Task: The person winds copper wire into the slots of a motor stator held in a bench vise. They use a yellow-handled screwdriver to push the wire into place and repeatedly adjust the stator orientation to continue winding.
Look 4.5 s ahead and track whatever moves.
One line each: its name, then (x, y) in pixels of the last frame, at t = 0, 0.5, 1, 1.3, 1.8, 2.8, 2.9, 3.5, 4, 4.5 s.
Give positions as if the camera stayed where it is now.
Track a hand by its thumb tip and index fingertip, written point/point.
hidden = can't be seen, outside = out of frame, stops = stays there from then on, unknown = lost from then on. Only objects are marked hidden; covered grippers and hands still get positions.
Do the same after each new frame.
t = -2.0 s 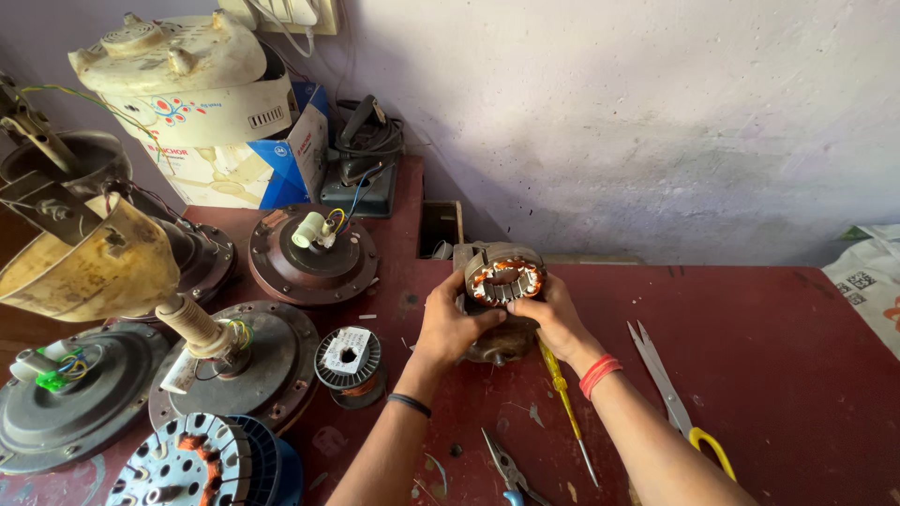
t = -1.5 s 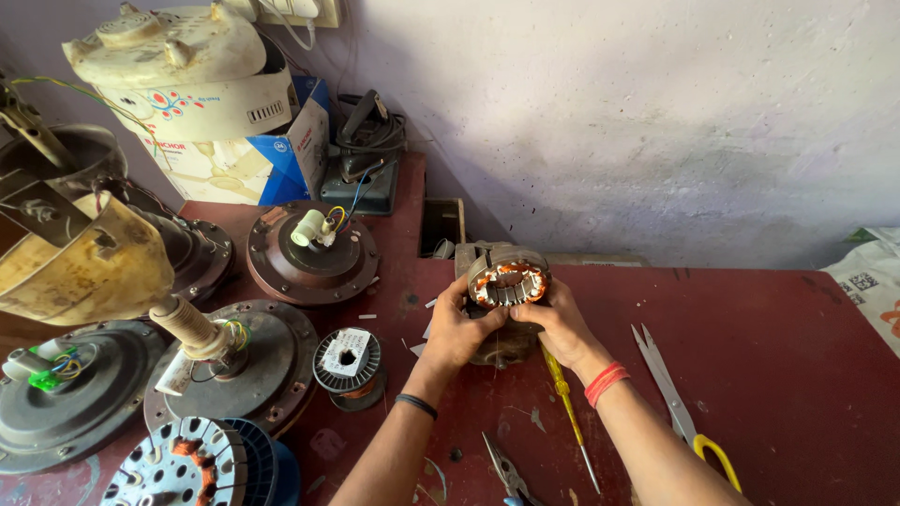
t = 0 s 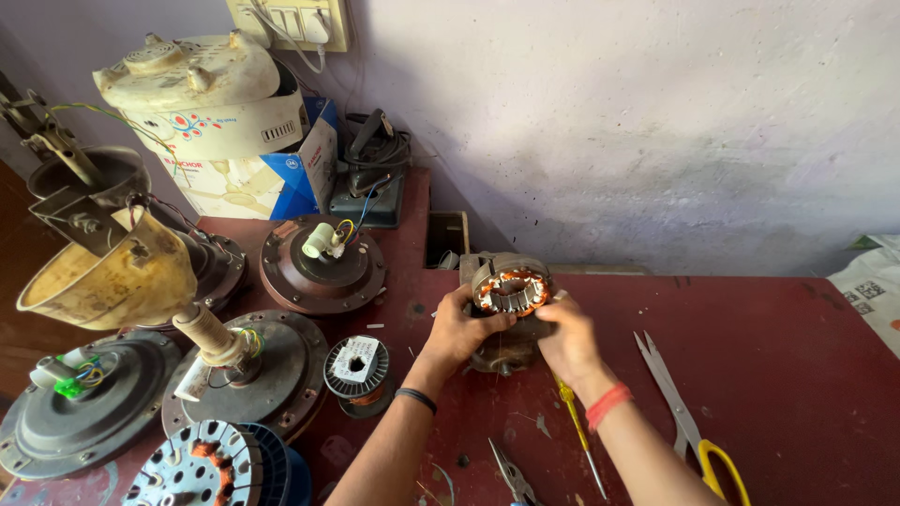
thin copper wire strand: hidden hidden (499, 374) (505, 367) (506, 396) (500, 381) (493, 354) (502, 310) (499, 312) (504, 320)
left hand: (512, 323)/(501, 301) (522, 316)/(516, 289) (523, 318)/(516, 291) (523, 322)/(518, 294) (518, 320)/(516, 293) (503, 408)/(509, 410) (491, 369)/(502, 386) (501, 306)/(517, 328) (503, 306)/(518, 327) (505, 317)/(517, 332)
right hand: (544, 311)/(534, 290) (496, 375)/(492, 390) (482, 378)/(482, 385) (476, 374)/(490, 374) (506, 443)/(515, 459) (507, 337)/(505, 324) (513, 332)/(513, 321) (541, 302)/(544, 267) (532, 310)/(520, 295) (519, 317)/(512, 289)

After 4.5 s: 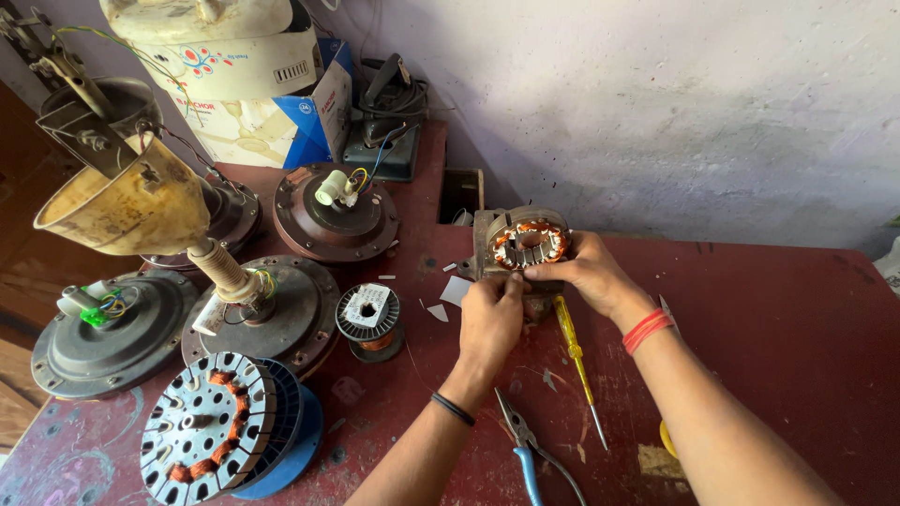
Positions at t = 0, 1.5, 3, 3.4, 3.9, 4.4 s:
thin copper wire strand: (515, 277) (527, 274) (521, 273) (515, 279) (529, 308) (543, 338)
left hand: (516, 274)/(528, 289) (532, 269)/(538, 301) (523, 270)/(542, 304) (517, 279)/(535, 312) (509, 283)/(476, 255) (524, 276)/(519, 247)

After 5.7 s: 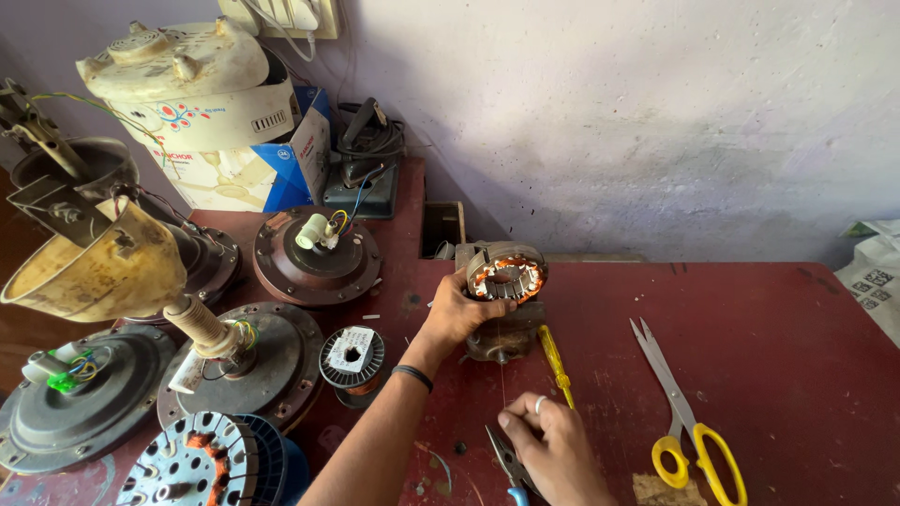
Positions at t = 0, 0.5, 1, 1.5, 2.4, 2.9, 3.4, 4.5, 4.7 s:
thin copper wire strand: (503, 382) (502, 373) (502, 373) (502, 373) (502, 373) (494, 332) (480, 423) (495, 306) (488, 309)
left hand: (512, 310)/(507, 280) (511, 308)/(505, 285) (505, 306)/(501, 288) (509, 302)/(501, 287) (507, 303)/(502, 288) (508, 359)/(464, 295) (484, 498)/(496, 500) (474, 313)/(473, 253) (510, 320)/(509, 300)
right hand: (503, 420)/(501, 431) (531, 317)/(547, 288) (518, 294)/(532, 269) (515, 300)/(528, 272) (517, 294)/(526, 274) (527, 313)/(549, 270) (496, 340)/(490, 322) (507, 316)/(508, 310) (513, 312)/(512, 306)

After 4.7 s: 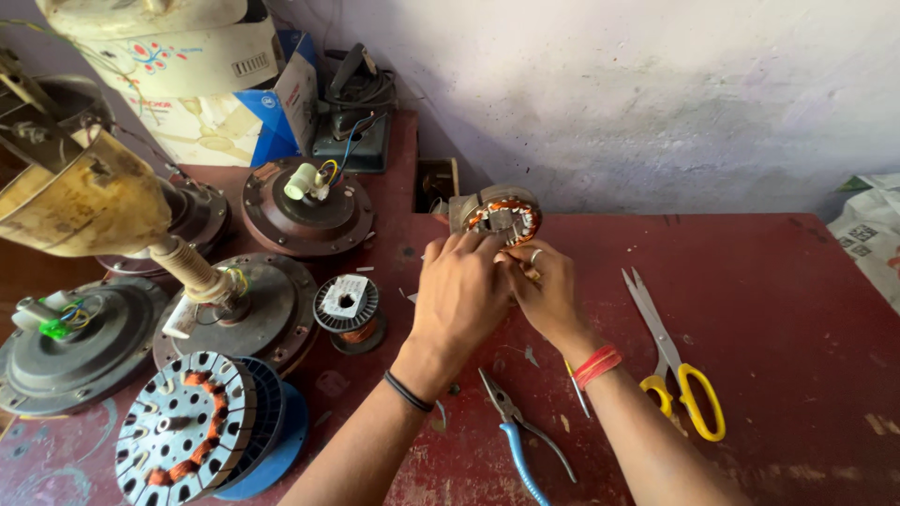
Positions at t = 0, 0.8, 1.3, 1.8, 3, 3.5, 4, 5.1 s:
thin copper wire strand: (480, 248) (463, 265) (429, 326) hidden (479, 265) (494, 253) (490, 243) (496, 250)
left hand: (502, 260)/(501, 241) (483, 270)/(445, 237) (360, 398)/(364, 399) (535, 274)/(544, 253) (475, 268)/(462, 285) (493, 250)/(507, 276) (492, 240)/(509, 260) (498, 252)/(504, 286)
right hand: (505, 258)/(504, 253) (503, 258)/(503, 255) (507, 257)/(506, 257) (507, 265)/(516, 263) (514, 244)/(511, 243) (550, 215)/(552, 217) (524, 211)/(506, 223) (510, 248)/(492, 227)

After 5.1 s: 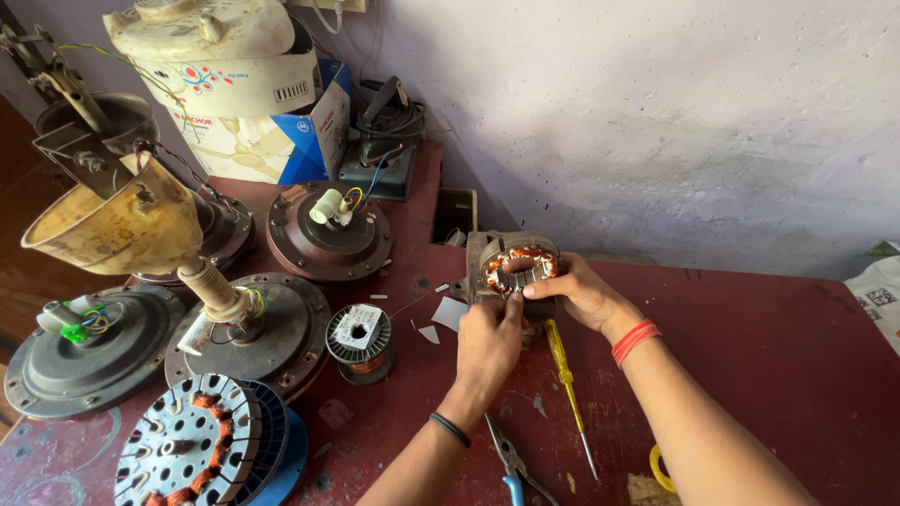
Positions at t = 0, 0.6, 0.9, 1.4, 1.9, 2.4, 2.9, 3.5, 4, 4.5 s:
yellow-handled screwdriver: (568, 387) (568, 387) (568, 387) (568, 387) (568, 387) (568, 387) (568, 387) (568, 387) (571, 387) (666, 335)
thin copper wire strand: (515, 292) (514, 302) (509, 307) (510, 312) (506, 319) (507, 300) (507, 300) (512, 297) (465, 300) (417, 303)
left hand: (517, 295)/(520, 329) (519, 308)/(516, 325) (512, 310)/(513, 335) (515, 321)/(517, 345) (515, 342)/(508, 369) (512, 306)/(501, 315) (514, 306)/(504, 306) (519, 307)/(513, 305) (523, 301)/(479, 236) (527, 298)/(519, 263)
right hand: (530, 292)/(512, 268) (530, 291)/(517, 269) (523, 295)/(514, 271) (528, 295)/(514, 273) (526, 295)/(516, 269) (528, 296)/(515, 267) (529, 298)/(519, 275) (529, 296)/(517, 270) (568, 408)/(585, 402) (602, 360)/(604, 356)

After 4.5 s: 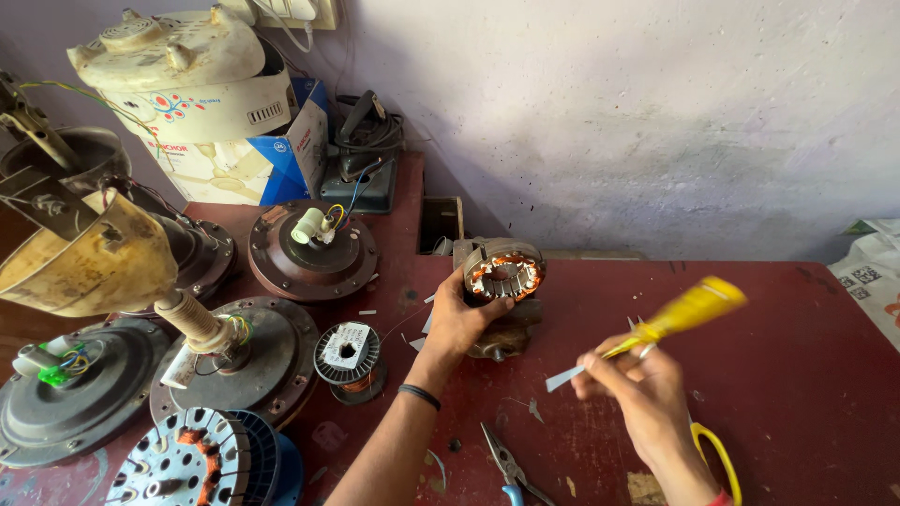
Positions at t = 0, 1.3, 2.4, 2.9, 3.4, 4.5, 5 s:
yellow-handled screwdriver: (647, 335) (542, 369) (549, 370) (536, 359) (539, 357) (541, 381) (528, 367)
right hand: (591, 361)/(592, 358) (517, 329)/(529, 330) (522, 332)/(534, 338) (510, 321)/(522, 322) (515, 315)/(525, 318) (518, 333)/(528, 341) (509, 319)/(519, 326)

